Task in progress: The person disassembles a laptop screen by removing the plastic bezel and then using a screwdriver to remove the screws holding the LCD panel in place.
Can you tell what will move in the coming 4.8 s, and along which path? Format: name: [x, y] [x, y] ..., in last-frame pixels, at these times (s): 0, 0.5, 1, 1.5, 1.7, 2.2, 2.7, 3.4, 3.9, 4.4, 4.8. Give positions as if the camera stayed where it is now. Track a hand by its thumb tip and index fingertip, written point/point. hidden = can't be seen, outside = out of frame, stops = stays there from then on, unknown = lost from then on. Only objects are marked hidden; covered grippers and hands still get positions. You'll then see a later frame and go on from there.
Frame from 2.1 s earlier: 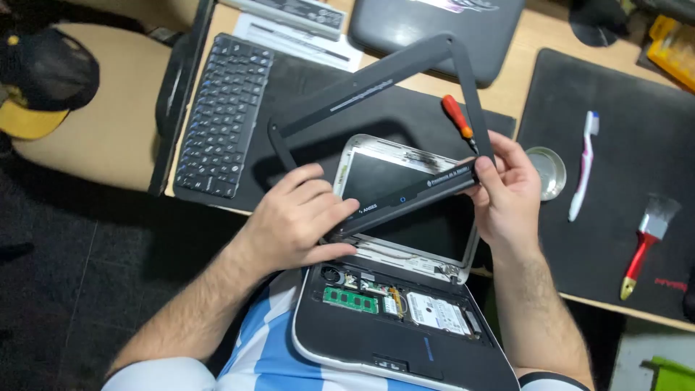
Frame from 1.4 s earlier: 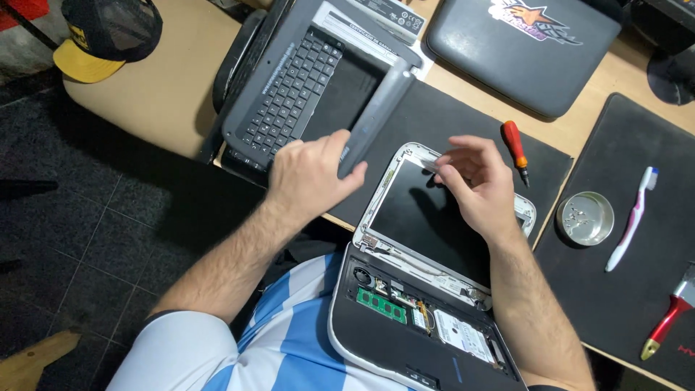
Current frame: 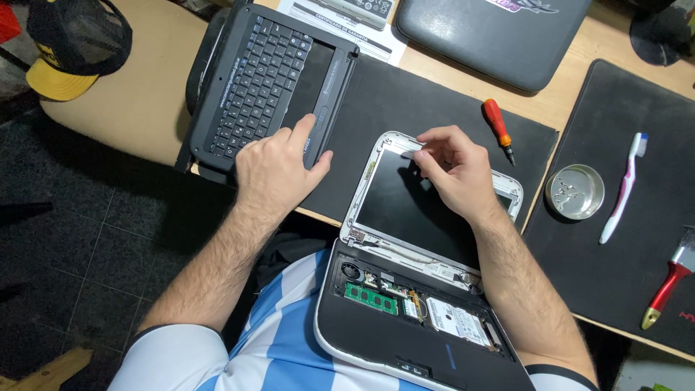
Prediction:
orange-handled screwdriver: [498, 127] [498, 127] [498, 127] [497, 124] [497, 120] [578, 174] [564, 195] [561, 195] [567, 197] [567, 198] [552, 209]
left hand: [326, 153]/[308, 121] [341, 161]/[335, 128] [405, 183]/[402, 144] [393, 169]/[385, 125] [395, 171]/[387, 127] [396, 174]/[397, 156] [396, 179]/[396, 158] stops
right hand: [419, 153]/[419, 139] [416, 154]/[415, 144] [440, 151]/[437, 142] [482, 137]/[502, 115] [488, 134]/[504, 116] [559, 172]/[623, 160] [543, 187]/[596, 188] [543, 187]/[591, 189] [546, 187]/[595, 192] [575, 198]/[594, 196] [578, 215]/[564, 211]

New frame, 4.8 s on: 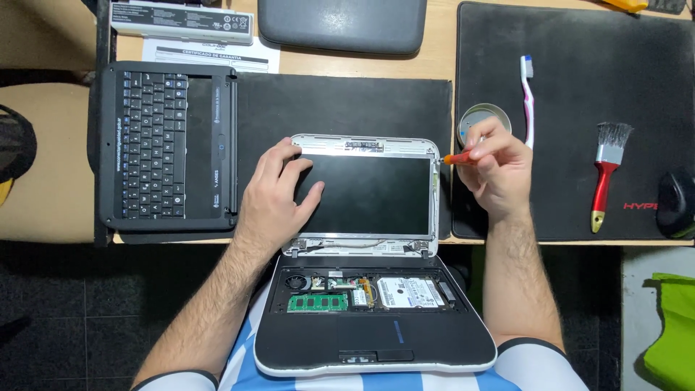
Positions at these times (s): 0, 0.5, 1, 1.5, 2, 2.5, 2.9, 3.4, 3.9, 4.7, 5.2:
orange-handled screwdriver: [463, 159] [465, 154] [462, 152] [463, 148] [468, 147] [466, 152] [467, 154] [459, 144] [466, 137] [462, 150] [459, 145]
left hand: [318, 183]/[308, 166] [333, 199]/[331, 168] [333, 198]/[338, 185] stops
right hand: [485, 156]/[476, 157] [485, 150]/[480, 143] [486, 143]/[470, 141] [493, 134]/[467, 138] [490, 145]/[471, 126] [477, 154]/[476, 136] [470, 158]/[473, 136] [476, 139]/[458, 128] [455, 141]/[464, 115] [462, 150]/[471, 135] [477, 139]/[457, 128]

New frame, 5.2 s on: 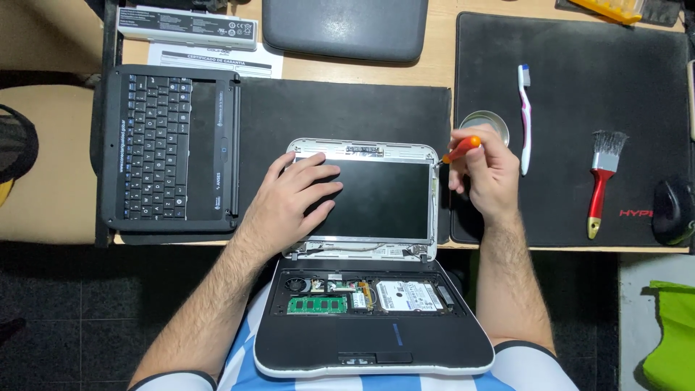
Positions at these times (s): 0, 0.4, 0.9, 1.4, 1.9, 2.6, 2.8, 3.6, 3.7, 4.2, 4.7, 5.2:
orange-handled screwdriver: [459, 150] [464, 145] [475, 140] [549, 126] [549, 127] [310, 109] [311, 115] [292, 144] [303, 147] [299, 146] [298, 142] [306, 131]
left hand: [333, 201]/[339, 187] [333, 201]/[338, 187] [334, 201]/[339, 187] [331, 201]/[339, 187] [315, 184]/[316, 158] [288, 171]/[276, 137] [290, 172]/[277, 138] [293, 173]/[292, 155] stops
right hand: [477, 144]/[456, 134] [473, 143]/[463, 119] [469, 141]/[477, 121] [531, 117]/[521, 124] [527, 121]/[521, 130] [298, 126]/[305, 83] [299, 131]/[306, 90] [297, 144]/[282, 105] [295, 155]/[297, 128] [295, 147]/[290, 136] [309, 127]/[282, 128] [305, 133]/[298, 109]

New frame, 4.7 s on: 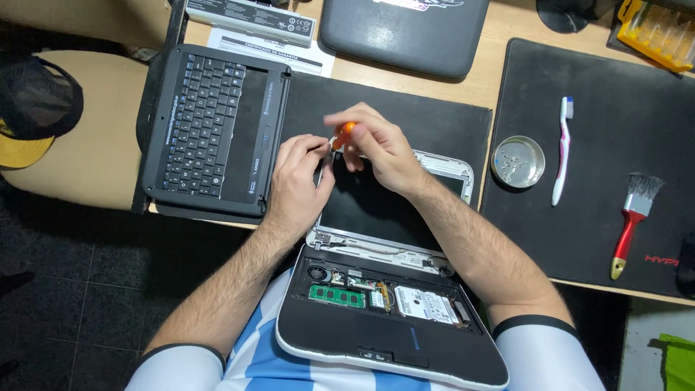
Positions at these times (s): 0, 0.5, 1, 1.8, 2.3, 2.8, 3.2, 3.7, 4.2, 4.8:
orange-handled screwdriver: [343, 136] [351, 127] [382, 115] [607, 178] [495, 233] [492, 237] [483, 255] stops
left hand: [326, 164]/[329, 147] [328, 165]/[329, 147] [327, 165]/[329, 144] [327, 174]/[339, 166] [335, 182]/[339, 166] [337, 184]/[340, 166] [339, 185]/[339, 165] [340, 185]/[340, 166] [354, 224]/[349, 165] [355, 232]/[357, 164]
right hand: [357, 123]/[329, 120] [350, 129]/[347, 105] [393, 103]/[385, 95] [587, 167]/[583, 165] [476, 240]/[525, 207] [469, 240]/[518, 217] [477, 260]/[487, 250] [513, 255]/[488, 244] [509, 261]/[497, 236] [504, 256]/[480, 241]

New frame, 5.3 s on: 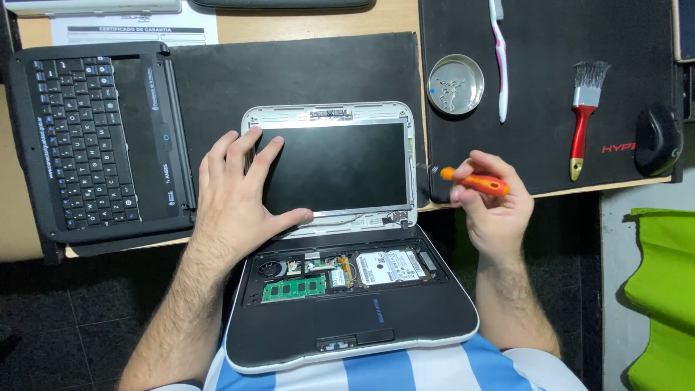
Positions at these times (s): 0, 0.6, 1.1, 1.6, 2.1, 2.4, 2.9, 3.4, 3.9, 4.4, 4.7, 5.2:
orange-handled screwdriver: [474, 181] [517, 101] [531, 96] [289, 186] [262, 194] [253, 205] [234, 228] [231, 230] [235, 220] [228, 218] [238, 204] [481, 79]
left hand: [304, 216]/[280, 142] [303, 218]/[277, 141] [253, 221]/[256, 132] [249, 224]/[246, 137] [253, 232]/[249, 140] [262, 240]/[247, 141] [268, 233]/[247, 142] [263, 236]/[247, 144] [268, 241]/[247, 145] [267, 232]/[249, 142] [265, 242]/[248, 140] [265, 230]/[250, 133]
right hand: [460, 191]/[475, 154] [488, 92]/[496, 88] [504, 88]/[504, 86] [287, 201]/[270, 165] [259, 209]/[252, 183] [230, 237]/[219, 224] [234, 248]/[241, 220] [230, 239]/[224, 234] [232, 224]/[215, 228] [234, 209]/[207, 211] [246, 193]/[223, 198] [451, 73]/[455, 68]

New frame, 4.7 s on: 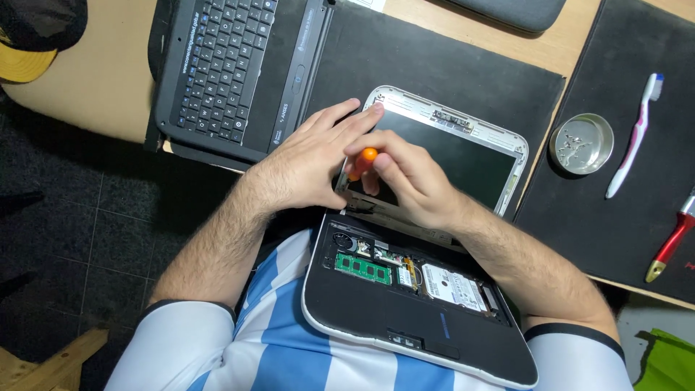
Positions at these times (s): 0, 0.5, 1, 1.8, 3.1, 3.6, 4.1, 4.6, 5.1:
orange-handled screwdriver: [362, 163] [632, 142] [691, 167] [568, 230] [626, 203] [633, 163] [662, 142] [661, 188] [600, 221]
opened white and black netbook: [415, 242] [416, 241] [413, 240] [419, 240] [438, 197] [450, 197] [454, 197] [439, 193] [439, 193]
LCD panel: [435, 166] [435, 166] [435, 166] [435, 166] [470, 115] [481, 115] [484, 117] [469, 134] [458, 165]
left hand: [343, 207]/[381, 108] [352, 196]/[386, 102] [353, 195]/[388, 101] [364, 168]/[371, 124] [365, 93]/[374, 63] [413, 78]/[434, 22] [430, 59]/[440, 35] [378, 119]/[372, 119] [365, 124]/[379, 127]
right hand: [377, 157]/[348, 152] [602, 125]/[608, 121] [671, 149]/[658, 145] [561, 227]/[539, 226] [584, 192]/[593, 192] [586, 139]/[606, 158] [603, 135]/[632, 153] [567, 181]/[621, 191] [532, 190]/[568, 217]

